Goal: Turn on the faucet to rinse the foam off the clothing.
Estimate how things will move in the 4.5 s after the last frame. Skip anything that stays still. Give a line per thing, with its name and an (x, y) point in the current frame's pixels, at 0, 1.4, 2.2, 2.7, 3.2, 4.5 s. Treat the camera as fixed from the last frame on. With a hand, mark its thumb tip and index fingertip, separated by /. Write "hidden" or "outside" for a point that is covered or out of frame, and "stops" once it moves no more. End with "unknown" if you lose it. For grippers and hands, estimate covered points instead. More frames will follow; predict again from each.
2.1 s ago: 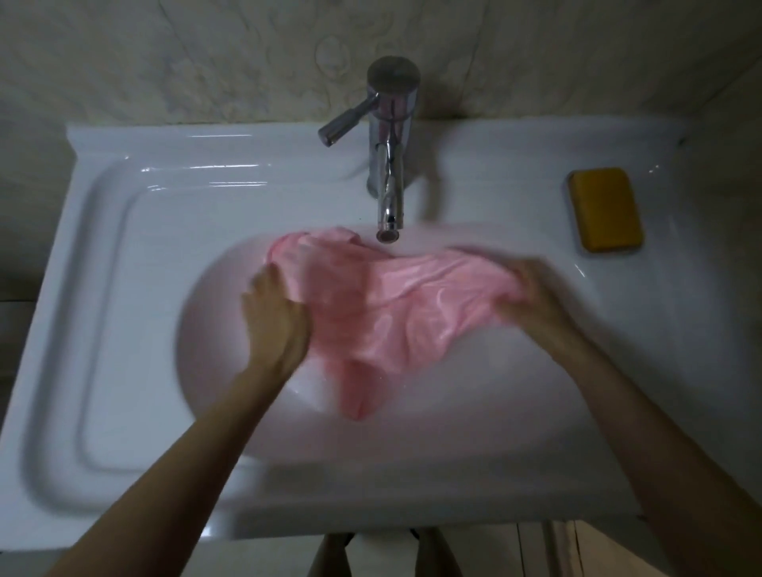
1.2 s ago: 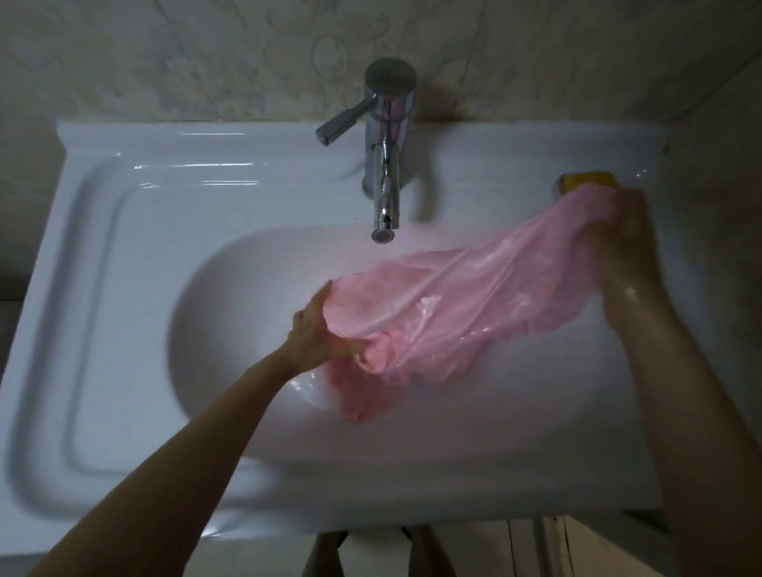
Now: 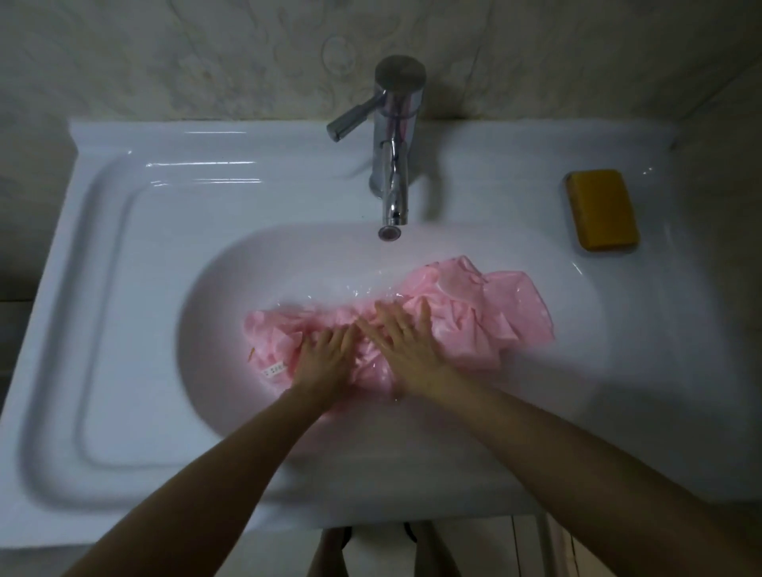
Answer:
pink garment: (417, 319) (365, 313) (373, 369) (375, 383) (378, 372) (386, 369)
left hand: (345, 403)/(345, 348) (299, 286)/(317, 284) (355, 368)/(363, 315) (367, 344)/(362, 328) (368, 351)/(371, 332) (361, 355)/(352, 362)
right hand: (384, 381)/(364, 311) (453, 345)/(432, 319) (373, 350)/(379, 312) (371, 340)/(384, 342) (376, 324)/(387, 333) (399, 345)/(395, 331)

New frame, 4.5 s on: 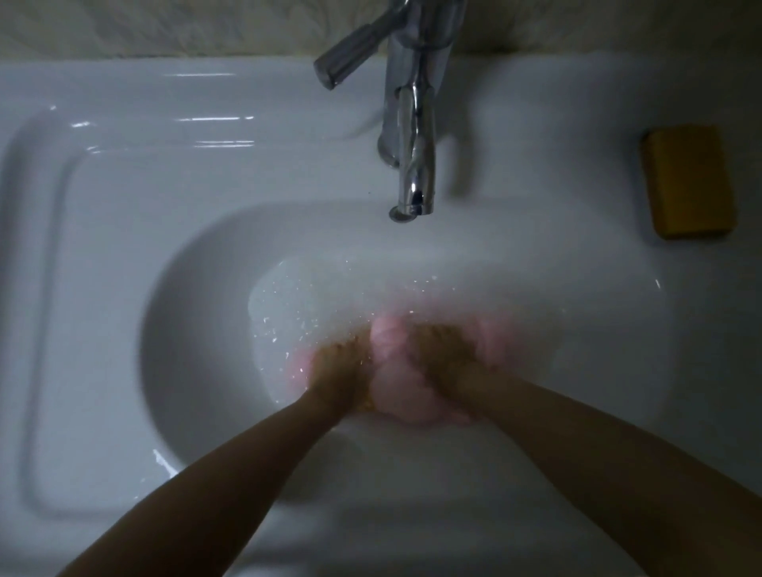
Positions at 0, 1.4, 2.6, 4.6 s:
pink garment: (395, 371) (396, 374) (395, 368) (399, 347)
left hand: (366, 357)/(356, 362) (393, 362)/(381, 333) (408, 405)/(381, 351) (391, 314)/(381, 309)
right hand: (410, 343)/(406, 324) (390, 355)/(406, 327) (392, 374)/(405, 344) (393, 301)/(403, 319)

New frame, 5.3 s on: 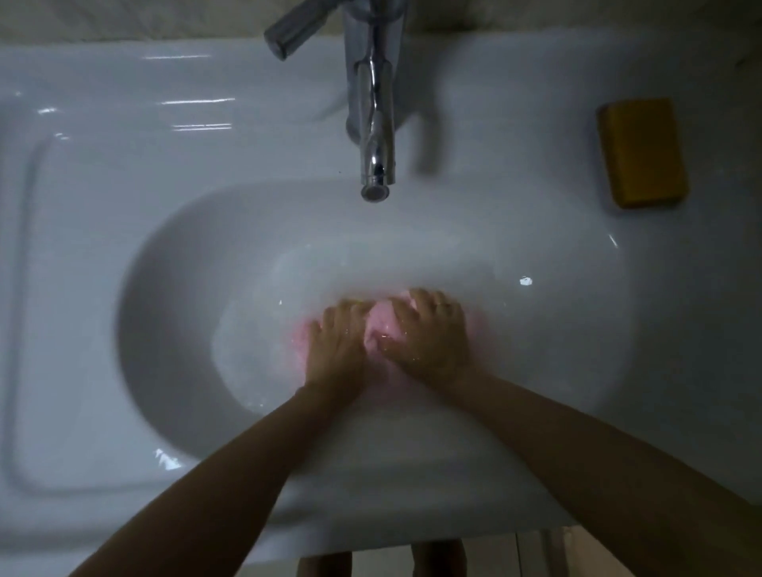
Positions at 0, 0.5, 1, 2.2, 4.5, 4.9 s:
pink garment: (381, 335) (379, 338) (391, 348) (384, 356) (347, 349) (355, 318)
left hand: (378, 345)/(364, 307) (364, 303)/(363, 306) (381, 359)/(360, 297) (376, 383)/(351, 341) (356, 378)/(332, 368) (326, 378)/(325, 321)
right hand: (378, 334)/(400, 311) (367, 300)/(387, 284) (431, 278)/(445, 253) (361, 315)/(370, 308) (343, 325)/(346, 333) (399, 292)/(393, 264)

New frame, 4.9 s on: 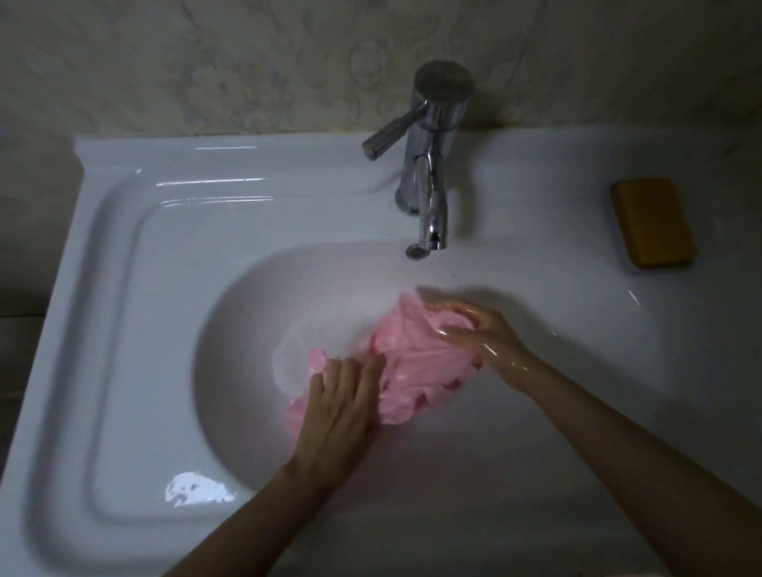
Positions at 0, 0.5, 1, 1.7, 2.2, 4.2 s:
pink garment: (399, 363) (397, 377) (399, 388) (409, 399) (401, 383) (403, 362)
left hand: (371, 420)/(372, 365) (419, 435)/(386, 369) (385, 389)/(376, 353) (405, 422)/(382, 341) (397, 374)/(386, 356) (399, 334)/(386, 338)
right hand: (439, 339)/(433, 314) (389, 360)/(398, 319) (405, 351)/(412, 349) (411, 413)/(409, 344) (397, 360)/(406, 338) (409, 337)/(408, 322)

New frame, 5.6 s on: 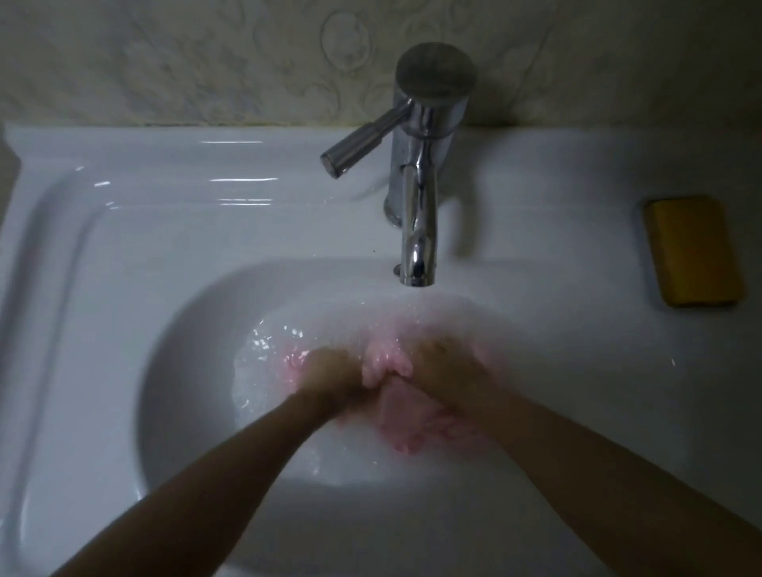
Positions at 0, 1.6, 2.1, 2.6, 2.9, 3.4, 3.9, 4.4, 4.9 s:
pink garment: (395, 390) (373, 395) (384, 425) (349, 416) (371, 415) (362, 439) (362, 420) (357, 417) (350, 427)
left hand: (385, 375)/(369, 390) (394, 455)/(378, 392) (393, 482)/(367, 395) (361, 430)/(365, 442) (373, 475)/(342, 430) (373, 489)/(355, 421) (371, 463)/(348, 423) (365, 450)/(347, 413) (367, 439)/(363, 444)
right hand: (402, 353)/(405, 344) (387, 341)/(399, 344) (396, 365)/(425, 355) (358, 397)/(366, 390) (391, 364)/(422, 326) (348, 408)/(363, 379) (365, 341)/(376, 342) (344, 400)/(352, 390) (329, 419)/(344, 406)

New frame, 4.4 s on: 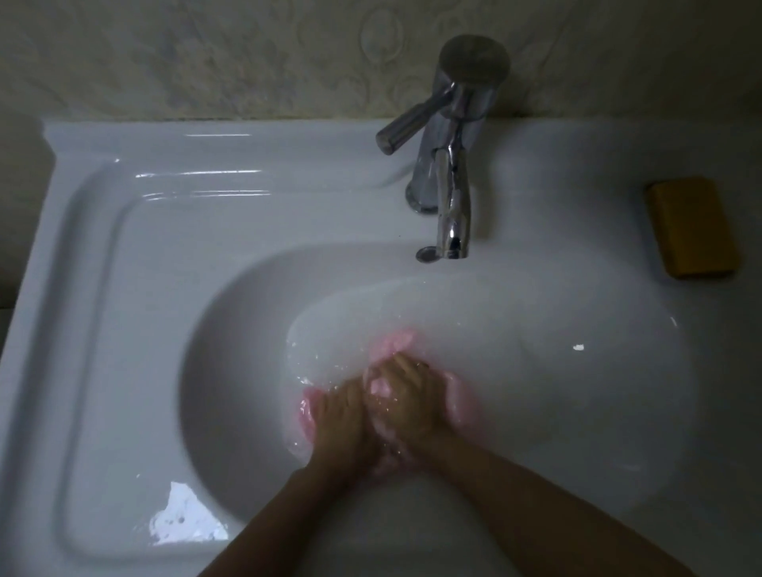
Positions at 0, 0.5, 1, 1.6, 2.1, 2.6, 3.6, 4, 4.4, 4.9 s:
pink garment: (381, 402) (377, 410) (402, 397) (417, 382) (393, 403) (394, 397) (315, 360) stops
left hand: (391, 434)/(369, 400) (394, 422)/(389, 427) (396, 420)/(370, 388) (392, 449)/(423, 410) (393, 418)/(384, 388) (391, 394)/(374, 374) (282, 412)/(246, 399) (256, 432)/(243, 401) (257, 438)/(244, 399) (263, 420)/(248, 399)
right hand: (369, 385)/(375, 377) (361, 401)/(371, 390) (395, 326)/(394, 339) (490, 344)/(489, 332) (388, 394)/(402, 375) (381, 360)/(388, 345) (435, 443)/(433, 410) (432, 455)/(436, 431) (432, 387)/(431, 378) (429, 366)/(435, 341)

